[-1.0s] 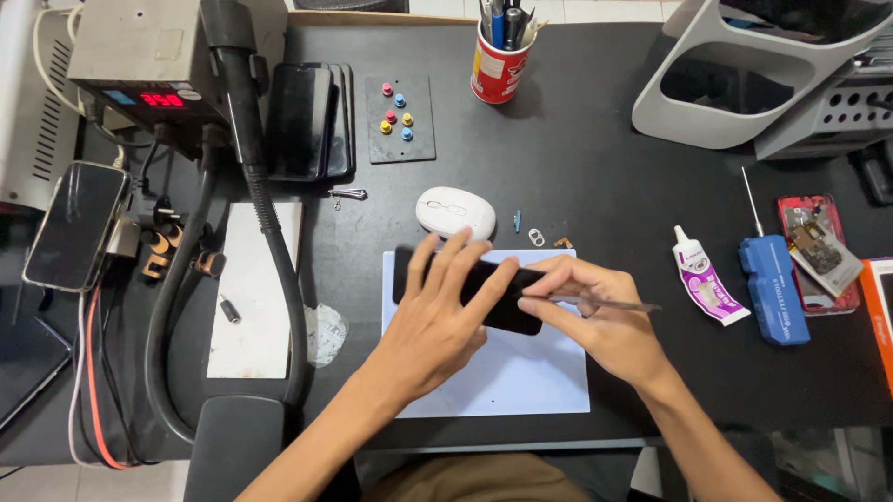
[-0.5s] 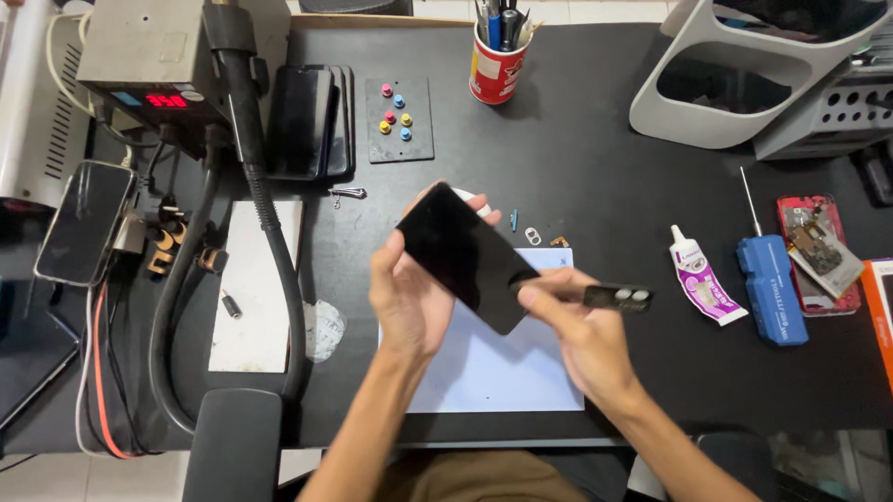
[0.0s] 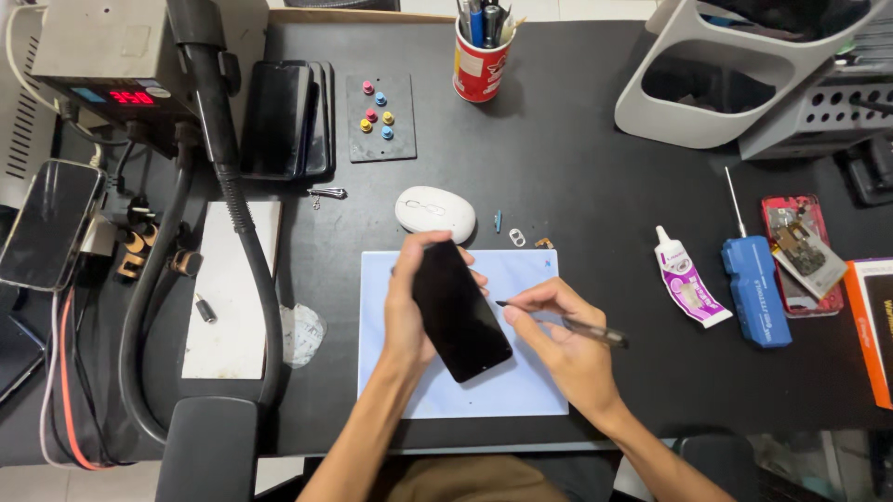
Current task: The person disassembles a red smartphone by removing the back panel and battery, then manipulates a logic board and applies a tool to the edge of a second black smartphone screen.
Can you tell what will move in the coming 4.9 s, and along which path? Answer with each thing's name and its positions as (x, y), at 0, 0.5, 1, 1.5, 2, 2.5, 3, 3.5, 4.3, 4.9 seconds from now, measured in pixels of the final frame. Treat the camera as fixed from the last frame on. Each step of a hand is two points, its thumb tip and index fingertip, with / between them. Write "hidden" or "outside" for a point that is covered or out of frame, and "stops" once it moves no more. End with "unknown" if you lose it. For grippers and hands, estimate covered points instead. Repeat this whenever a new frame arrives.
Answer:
black smartphone: (459, 311) (471, 316) (473, 310) (480, 297) (480, 297) (486, 270) (460, 273) (442, 284) (438, 288) (394, 244)
flat metal pry tool with black label: (568, 323) (554, 297) (562, 292) (572, 286) (566, 287) (583, 265) (560, 257) (524, 286) (521, 298) (550, 282)
left hand: (413, 248)/(445, 237) (462, 271)/(479, 249) (467, 268)/(485, 245) (482, 256)/(500, 235) (483, 254)/(496, 236) (495, 225)/(508, 206) (473, 233)/(488, 217) (444, 247)/(454, 234) (433, 242)/(443, 228) (378, 198)/(387, 180)
right hand: (510, 318)/(514, 311) (500, 284)/(508, 281) (507, 282)/(514, 280) (517, 270)/(524, 264) (511, 268)/(510, 257) (523, 245)/(529, 235) (501, 243)/(501, 238) (469, 267)/(470, 259) (473, 283)/(474, 284) (495, 267)/(497, 263)

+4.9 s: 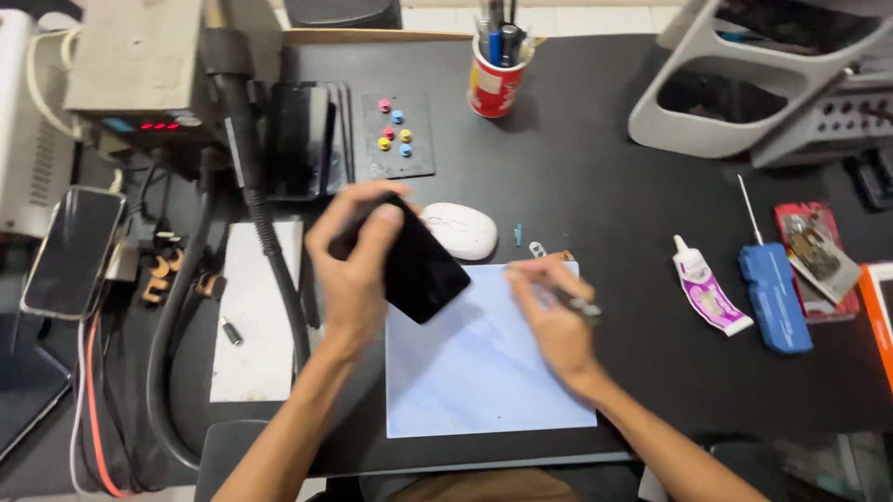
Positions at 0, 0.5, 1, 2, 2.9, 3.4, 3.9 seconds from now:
black smartphone: (409, 262) (471, 313) (474, 313) (457, 303) (422, 274) (444, 292) (481, 328)
flat metal pry tool with black label: (562, 296) (582, 294) (583, 296) (552, 311) (542, 328) (605, 315) (596, 316)
left hand: (393, 216)/(401, 197) (479, 269)/(491, 256) (481, 271)/(494, 257) (457, 255)/(468, 240) (394, 212)/(405, 198) (427, 225)/(449, 206) (488, 274)/(507, 260)
right hand: (507, 280)/(508, 277) (509, 277)/(506, 264) (512, 277)/(509, 264) (492, 287)/(492, 281) (487, 313)/(489, 310) (539, 296)/(529, 279) (526, 292)/(527, 275)

